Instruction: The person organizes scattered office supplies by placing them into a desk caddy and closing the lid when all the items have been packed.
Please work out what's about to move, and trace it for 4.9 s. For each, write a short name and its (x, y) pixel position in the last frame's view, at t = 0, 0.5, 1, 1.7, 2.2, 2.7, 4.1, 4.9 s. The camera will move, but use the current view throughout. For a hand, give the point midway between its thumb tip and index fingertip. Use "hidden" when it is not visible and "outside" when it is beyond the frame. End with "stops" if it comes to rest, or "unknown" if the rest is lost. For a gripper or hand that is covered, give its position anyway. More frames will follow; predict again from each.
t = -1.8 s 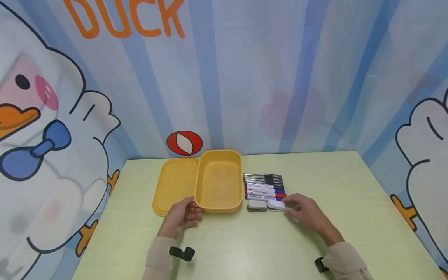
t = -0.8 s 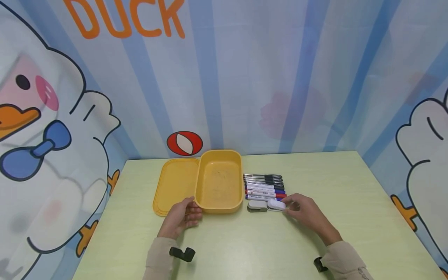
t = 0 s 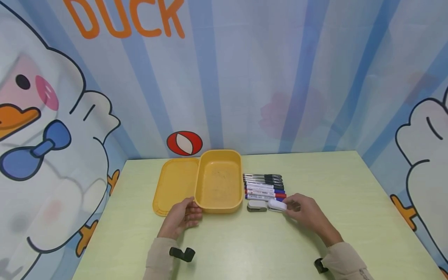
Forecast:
small white stapler: (277, 205) (279, 207) (280, 207) (281, 206) (280, 203) (279, 196) (260, 175) (242, 171)
right hand: (279, 202) (281, 204) (282, 202) (282, 202) (281, 199) (279, 193) (262, 174) (245, 170)

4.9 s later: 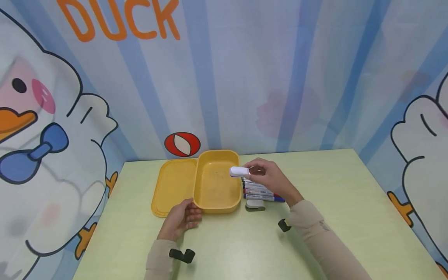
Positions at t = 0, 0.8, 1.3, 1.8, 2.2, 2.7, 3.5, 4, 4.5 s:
small white stapler: (239, 171) (226, 168) (219, 163) (215, 160) (212, 160) (211, 160) (210, 162) stops
right hand: (243, 170) (230, 166) (223, 161) (219, 159) (216, 159) (214, 159) (214, 161) stops

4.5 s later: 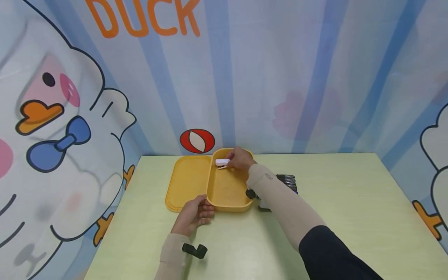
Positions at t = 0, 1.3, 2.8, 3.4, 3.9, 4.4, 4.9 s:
right hand: (227, 162) (229, 161) (259, 179) (268, 200) (272, 198) stops

